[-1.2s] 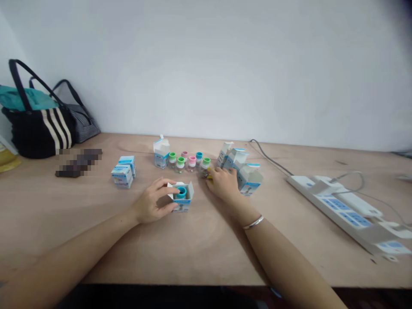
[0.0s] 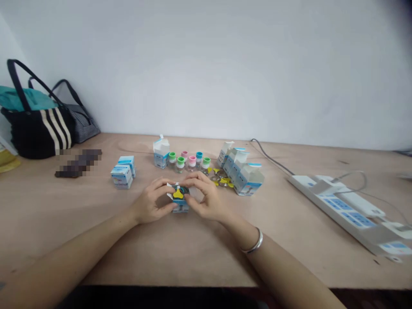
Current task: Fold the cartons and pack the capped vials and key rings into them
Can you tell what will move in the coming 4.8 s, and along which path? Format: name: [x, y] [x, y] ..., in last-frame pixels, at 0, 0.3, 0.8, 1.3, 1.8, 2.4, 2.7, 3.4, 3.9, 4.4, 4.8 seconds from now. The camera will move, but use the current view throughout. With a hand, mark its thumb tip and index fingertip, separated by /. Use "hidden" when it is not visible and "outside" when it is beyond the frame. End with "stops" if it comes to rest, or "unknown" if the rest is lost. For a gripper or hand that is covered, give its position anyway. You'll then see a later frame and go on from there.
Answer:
blue and white carton: [180, 203] [180, 203] [181, 202] [182, 198] [183, 198] [182, 199] [182, 200] [145, 172] [143, 171] [141, 169] [139, 167]
blue and white carton: [161, 154] [161, 154] [161, 154] [161, 154] [161, 154] [161, 154] [161, 154] [161, 154] [163, 154] [166, 162] [183, 191]
left hand: [175, 203]/[176, 194] [174, 202]/[177, 194] [175, 203]/[177, 193] [175, 203]/[175, 187] [174, 201]/[172, 191] [174, 200]/[172, 189] [175, 201]/[177, 190] [144, 171]/[151, 163] [152, 157]/[159, 154] [156, 160]/[159, 163] [167, 187]/[174, 187]
right hand: [187, 193]/[180, 186] [180, 198]/[177, 190] [187, 184]/[187, 186] [188, 183]/[191, 177] [188, 188]/[188, 172] [185, 193]/[185, 190] [184, 197]/[184, 196] [189, 185]/[190, 188] [185, 191]/[186, 191] [186, 190]/[188, 187] [187, 183]/[189, 178]

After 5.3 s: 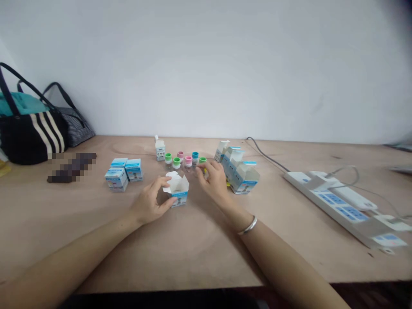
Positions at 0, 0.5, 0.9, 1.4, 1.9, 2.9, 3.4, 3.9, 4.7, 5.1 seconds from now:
blue and white carton: [178, 191] [178, 192] [178, 194] [177, 198] [178, 197] [179, 198] [179, 197] [179, 197] [178, 197] [139, 183]
green-capped vial: [202, 161] [203, 166] [185, 176] [175, 188] [176, 189] [177, 190] [176, 190] hidden hidden hidden
key ring with yellow tag: hidden hidden hidden hidden [204, 179] [184, 190] hidden hidden hidden hidden
left hand: [173, 197]/[170, 185] [173, 197]/[171, 186] [173, 199]/[169, 179] [173, 199]/[172, 181] [172, 200]/[174, 192] [172, 199]/[173, 191] [173, 200]/[170, 186] [171, 198]/[171, 190] [177, 202]/[178, 189] [138, 182]/[149, 175]
right hand: [197, 169]/[196, 169] [203, 166]/[205, 166] [190, 179]/[196, 176] [181, 186]/[179, 183] [204, 180]/[206, 182] [184, 181]/[190, 185] [187, 179]/[187, 178] [183, 187]/[183, 181] [180, 196]/[181, 193] [186, 184]/[189, 187]

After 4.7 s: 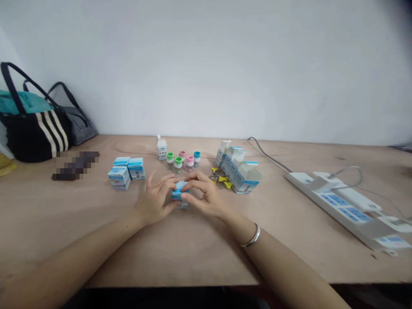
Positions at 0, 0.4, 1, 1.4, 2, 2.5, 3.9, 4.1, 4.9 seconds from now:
blue and white carton: [180, 195] [141, 181] [134, 175] stops
blue and white carton: [162, 149] [162, 149] [162, 148] [163, 142] [177, 191] [177, 193] [175, 196] stops
pink-capped vial: [190, 162] [190, 162] [190, 162] [190, 162] [190, 162] [190, 162] [178, 188] stops
left hand: [178, 200]/[180, 188] [141, 180]/[151, 174] [170, 150]/[165, 144] [162, 139]/[159, 133] [167, 185]/[172, 175] [170, 200]/[173, 188] [171, 199]/[168, 186] [171, 199]/[172, 185] [171, 197]/[175, 187]
right hand: [182, 194]/[183, 192] [188, 183]/[190, 186] [183, 192]/[184, 193] [185, 188]/[186, 187] [189, 184]/[186, 178] [191, 170]/[189, 165] [177, 188]/[177, 183] [196, 173]/[195, 174] [190, 174]/[191, 178]

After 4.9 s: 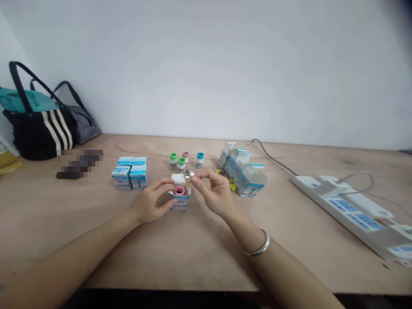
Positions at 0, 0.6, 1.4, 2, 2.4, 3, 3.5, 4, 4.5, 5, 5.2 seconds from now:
blue and white carton: [180, 200] [180, 201] [181, 198] [182, 199] [182, 198] [181, 198] [155, 170] [153, 166] stops
blue and white carton: [253, 180] [253, 180] [253, 180] [253, 180] [253, 180] [253, 180] [253, 180] [259, 169] [184, 180] [179, 191] [181, 191]
key ring with yellow tag: [188, 179] [185, 188] [186, 191] hidden hidden hidden hidden hidden hidden hidden hidden
left hand: [173, 198]/[178, 188] [173, 199]/[178, 189] [174, 199]/[172, 185] [174, 198]/[175, 191] [174, 198]/[173, 185] [178, 201]/[182, 189] [155, 164]/[161, 162] [172, 182]/[177, 172] [177, 197]/[179, 173] [176, 197]/[170, 181] [177, 199]/[175, 181]
right hand: [194, 176]/[195, 180] [189, 182]/[194, 185] [191, 179]/[191, 179] [185, 191]/[185, 186] [184, 194]/[182, 192] [184, 196]/[184, 191] [205, 176]/[207, 178] [237, 170]/[243, 175] [177, 189]/[172, 183] [188, 179]/[187, 176] [193, 166]/[189, 163]

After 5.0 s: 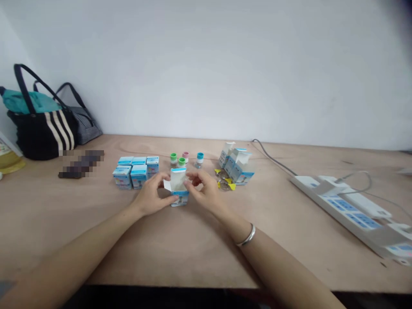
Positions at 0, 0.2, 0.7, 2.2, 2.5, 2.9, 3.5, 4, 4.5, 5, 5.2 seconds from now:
blue and white carton: [179, 190] [181, 190] [180, 191] [180, 197] stops
green-capped vial: [182, 162] [182, 162] [193, 158] [179, 190] [179, 191] [179, 190] [180, 191] [180, 191] hidden hidden hidden
key ring with yellow tag: hidden hidden hidden hidden hidden [221, 179] [187, 186] [188, 191] hidden hidden hidden
left hand: [176, 196]/[170, 180] [177, 198]/[175, 180] [177, 200]/[175, 178] [178, 203]/[177, 179] [178, 201]/[178, 182] [178, 202]/[178, 185] [178, 201]/[178, 185] [177, 201]/[170, 184] [177, 199]/[176, 187] [177, 199]/[173, 186] [179, 200]/[179, 185]
right hand: [188, 179]/[187, 176] [193, 166]/[189, 163] [196, 160]/[197, 160] [181, 189]/[177, 189] [215, 177]/[216, 178] [219, 177]/[221, 180] [187, 185]/[189, 189] [195, 174]/[195, 180] [185, 188]/[185, 177] [183, 195]/[184, 193] [181, 201]/[184, 197]

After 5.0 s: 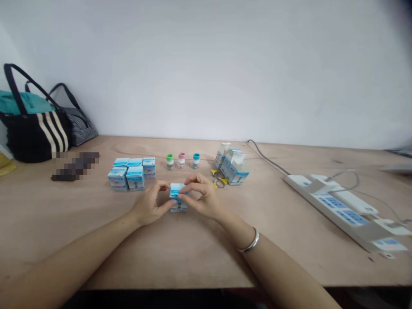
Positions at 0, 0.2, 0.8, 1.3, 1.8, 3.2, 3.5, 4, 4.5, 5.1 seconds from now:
blue and white carton: [178, 197] [178, 197] [151, 177] stops
blue and white carton: [237, 170] [237, 170] [237, 170] [241, 165] [179, 182] [177, 193] [175, 197] [178, 196] stops
blue-capped vial: [196, 160] [196, 160] [196, 160] [196, 160] [196, 160] [183, 179] [181, 188] [178, 190] [176, 191] [175, 194]
key ring with yellow tag: hidden hidden hidden [217, 185] [217, 185] [217, 185] [217, 185] [215, 184] [204, 172] [179, 190]
left hand: [173, 200]/[170, 187] [175, 201]/[176, 186] [151, 180]/[163, 175] [166, 192]/[173, 184] [174, 198]/[179, 176] [176, 202]/[170, 180] [178, 202]/[171, 180] [177, 202]/[176, 188] stops
right hand: [179, 196]/[180, 194] [177, 202]/[180, 198] [200, 175]/[202, 175] [222, 170]/[226, 168] [177, 189]/[173, 186] [189, 181]/[191, 179] [180, 190]/[180, 181] [214, 179]/[214, 181] [205, 174]/[205, 178] [184, 186]/[186, 189]

